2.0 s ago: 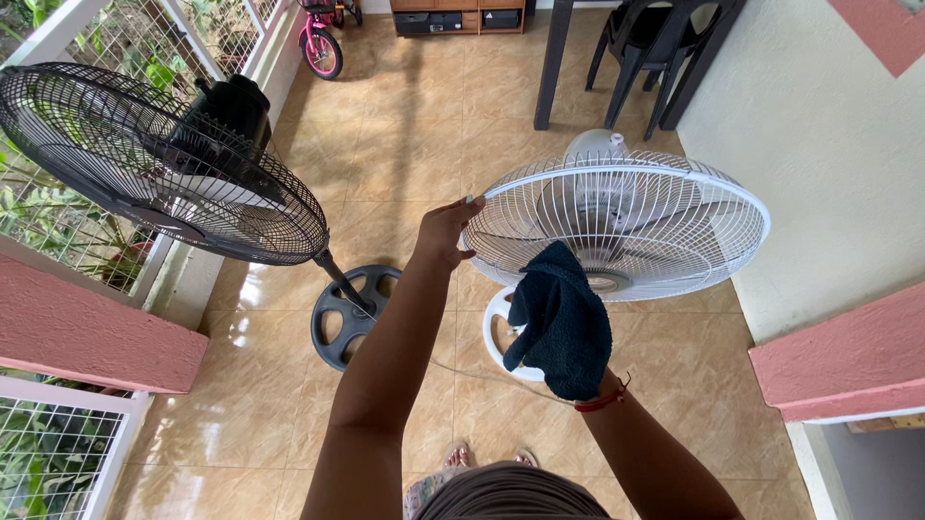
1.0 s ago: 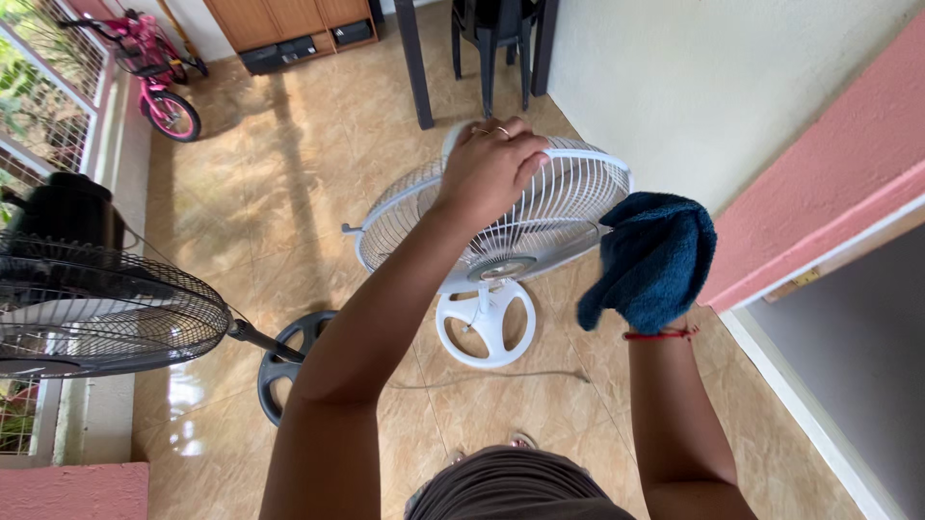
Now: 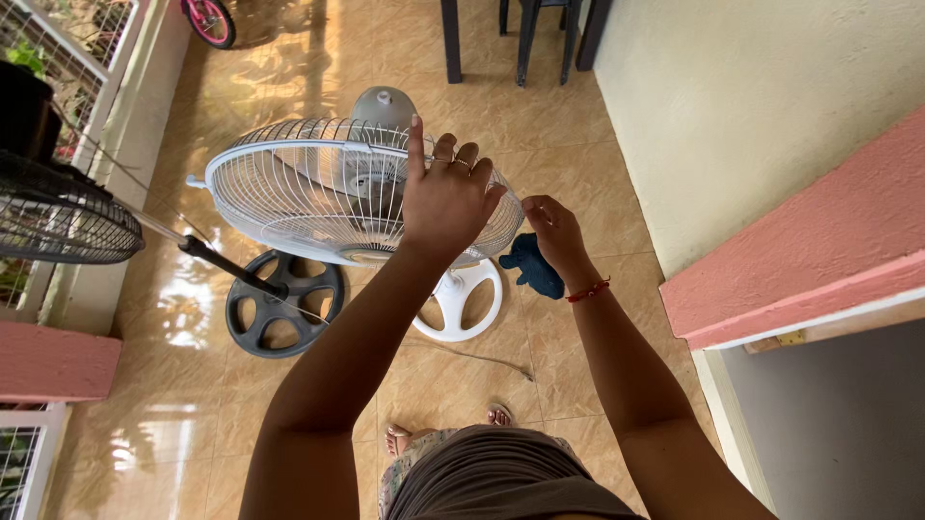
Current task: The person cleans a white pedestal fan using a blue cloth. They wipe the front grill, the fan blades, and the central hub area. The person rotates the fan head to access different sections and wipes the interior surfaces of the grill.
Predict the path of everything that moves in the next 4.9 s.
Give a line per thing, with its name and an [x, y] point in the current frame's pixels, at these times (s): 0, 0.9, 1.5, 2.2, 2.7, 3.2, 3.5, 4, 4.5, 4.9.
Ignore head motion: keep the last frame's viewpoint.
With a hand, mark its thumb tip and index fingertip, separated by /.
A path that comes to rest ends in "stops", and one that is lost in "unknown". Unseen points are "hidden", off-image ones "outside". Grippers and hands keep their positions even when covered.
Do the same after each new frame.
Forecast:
blue cloth: [533, 266] [552, 276] [555, 273] [511, 329] [470, 323] [493, 284] [496, 275] [502, 272] [501, 281] [503, 321]
white front fan grill: [361, 214] [370, 211] [373, 212] [386, 236] [386, 236] [440, 265] [460, 256] [467, 259] [456, 260] [385, 328]
white pedestal fan: [376, 182] [379, 180] [379, 177] [459, 197] stops
left hand: [501, 189]/[484, 167] [507, 188]/[493, 181] [505, 190]/[489, 186] [264, 258]/[228, 257] [350, 267]/[375, 263] [378, 251]/[394, 234] [387, 248]/[397, 233] [373, 247]/[390, 241] [361, 248]/[368, 238] [307, 267]/[282, 231]
right hand: [529, 204]/[521, 208] [525, 199]/[535, 236] [538, 210]/[538, 234] [516, 266]/[501, 275] [503, 269]/[485, 268] [525, 254]/[515, 246] [523, 251]/[515, 241] [528, 248]/[521, 235] [526, 249]/[518, 238] [546, 288]/[536, 274]

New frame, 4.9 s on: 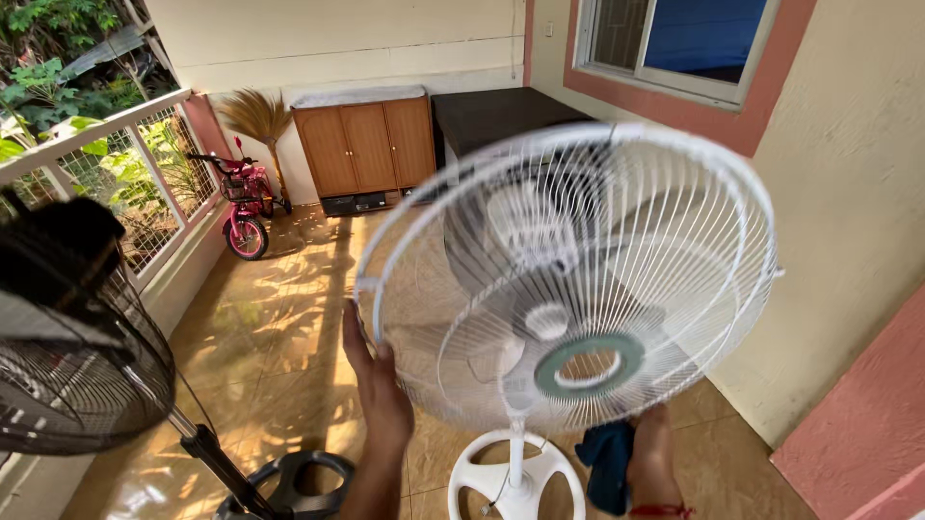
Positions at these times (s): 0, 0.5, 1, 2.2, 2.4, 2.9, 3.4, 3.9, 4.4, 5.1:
blue cloth: [607, 462] [640, 481] outside outside outside [734, 257] [594, 257] [402, 481] outside outside
white front fan grill: [581, 325] [698, 84] hidden hidden hidden hidden hidden hidden hidden hidden
left hand: [382, 342]/[347, 304] [353, 349]/[322, 294] outside outside outside outside outside outside unknown
right hand: [654, 397]/[631, 386] [684, 363]/[638, 368] [838, 383]/[732, 414] outside/[694, 426] [868, 459]/[742, 414] outside [627, 173]/[627, 79] [455, 431]/[445, 313] [166, 387]/[192, 319] outside

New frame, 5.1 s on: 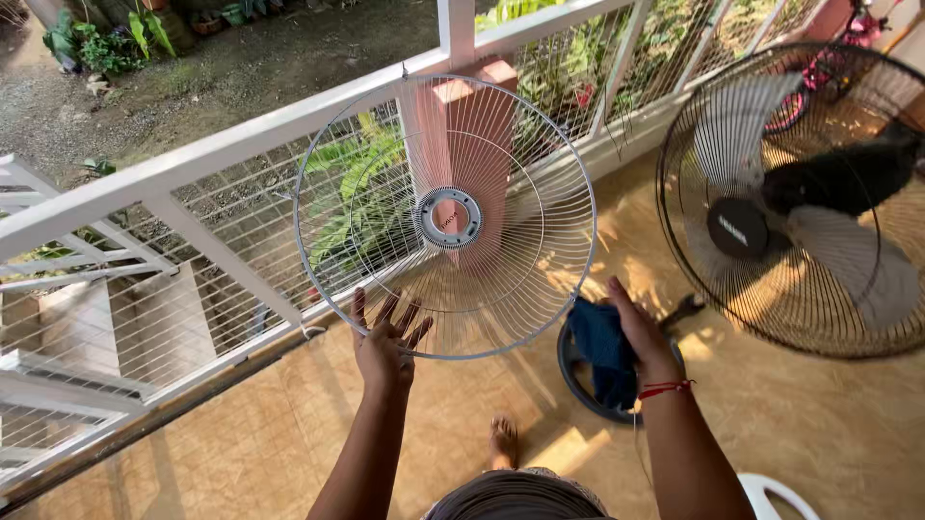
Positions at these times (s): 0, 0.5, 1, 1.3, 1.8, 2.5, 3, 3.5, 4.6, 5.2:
blue cloth: [603, 348] [593, 348] outside outside outside outside outside outside outside outside
white front fan grill: [447, 218] [497, 171] [706, 277] outside hidden hidden outside outside stops
white pedestal fan: [781, 500] [781, 500] [781, 500] [781, 500] [781, 500] [781, 500] [781, 500] [781, 500] [781, 500] outside
left hand: [397, 329]/[358, 287] [411, 276]/[400, 222] [536, 314]/[563, 259] [634, 415]/[674, 364] outside outside outside outside outside outside
right hand: [615, 280]/[593, 307] [591, 302]/[581, 296] [693, 483]/[690, 464] outside outside outside outside outside outside outside

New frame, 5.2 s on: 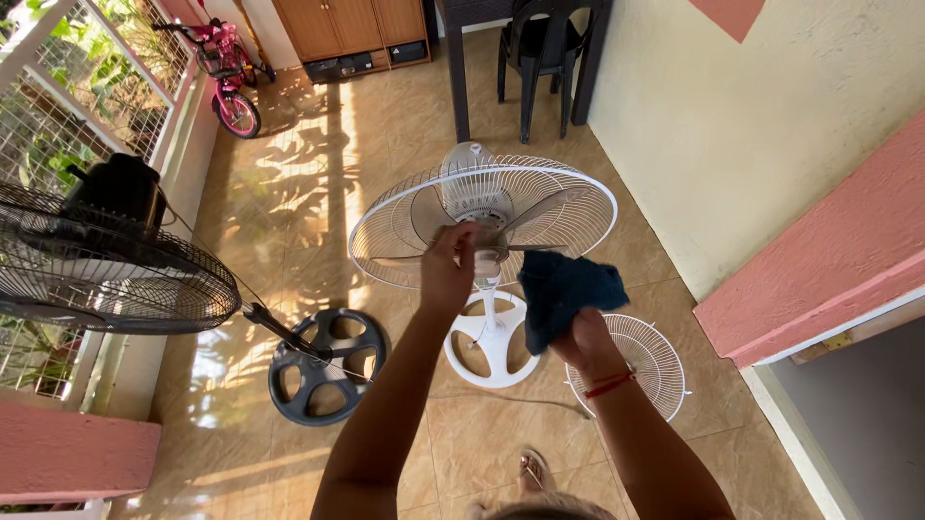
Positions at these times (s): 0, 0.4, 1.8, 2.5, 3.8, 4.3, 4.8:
blue cloth: [564, 293] [524, 270] [581, 210] [509, 241] [545, 260] [513, 262] [546, 254]
left hand: [470, 241]/[469, 226] [452, 222]/[423, 197] [471, 223]/[476, 213] [478, 228]/[484, 216] [450, 233]/[456, 225] stops
right hand: [575, 273]/[543, 263] [532, 259]/[526, 243] [591, 198]/[584, 194] [508, 256]/[506, 234] [559, 253]/[553, 243] [517, 243]/[515, 232] [561, 231]/[555, 219]

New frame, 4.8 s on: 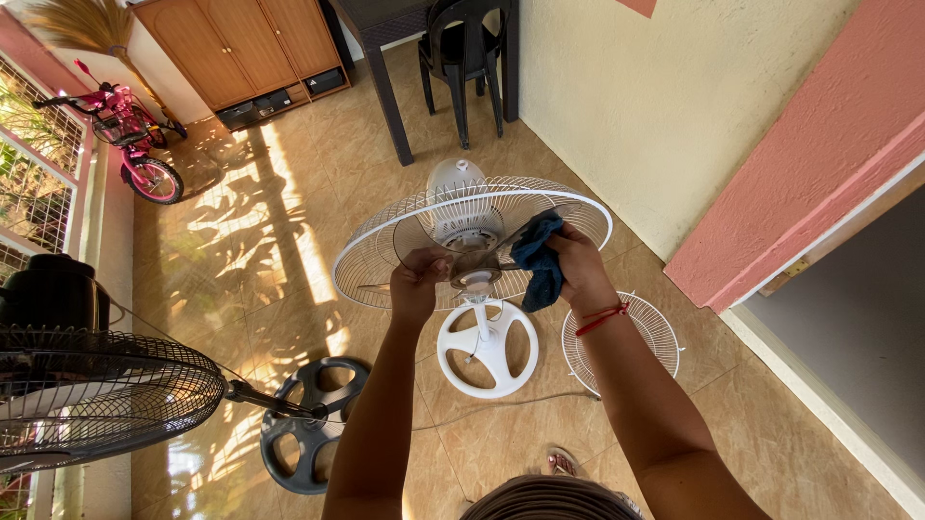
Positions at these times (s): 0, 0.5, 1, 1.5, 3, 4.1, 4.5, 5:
blue cloth: [539, 257] [567, 253] [493, 279] [481, 291] [464, 267] [470, 253] [494, 254] [477, 263]
white pedestal fan: [473, 257] [471, 257] [469, 251] [462, 254] [462, 238] [454, 244] stops
left hand: [443, 262]/[444, 254] [440, 264]/[441, 254] [439, 261]/[439, 251] [437, 264]/[440, 255] [453, 235]/[455, 229] [439, 236]/[443, 215] [444, 232]/[445, 212] [441, 239]/[446, 216]
right hand: [547, 231]/[538, 221] [595, 223]/[581, 216] [510, 250]/[509, 242] [495, 277]/[493, 262] [465, 280]/[459, 253] [480, 212]/[470, 203] [503, 217]/[494, 206] [483, 223]/[472, 218]

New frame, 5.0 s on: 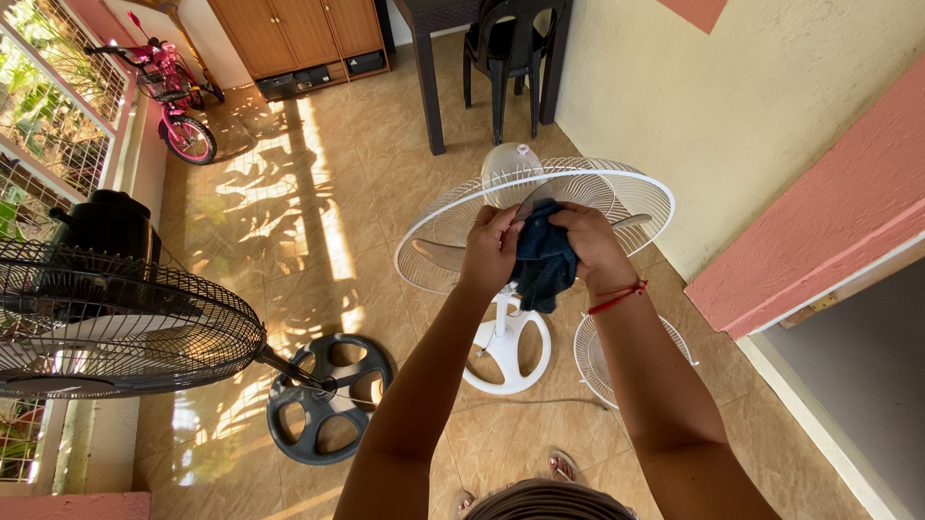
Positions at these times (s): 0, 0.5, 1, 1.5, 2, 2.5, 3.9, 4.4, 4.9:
blue cloth: [542, 256] [589, 288] [467, 290] [507, 263] [511, 228] [490, 232] [483, 255] [452, 314] [501, 273]
left hand: [515, 228]/[523, 205] [508, 260]/[482, 232] [446, 277]/[453, 278] [522, 267]/[497, 235] [521, 220]/[498, 203] [478, 228]/[455, 215] [461, 253]/[462, 243] [459, 312]/[435, 299] [506, 269]/[492, 260]
right hand: [554, 216]/[542, 211] [607, 263]/[600, 244] [564, 228]/[570, 211] [532, 214]/[533, 219] [531, 215]/[533, 223] [534, 216]/[535, 226] [545, 211]/[549, 218] [549, 206]/[549, 213] [550, 205]/[547, 212]

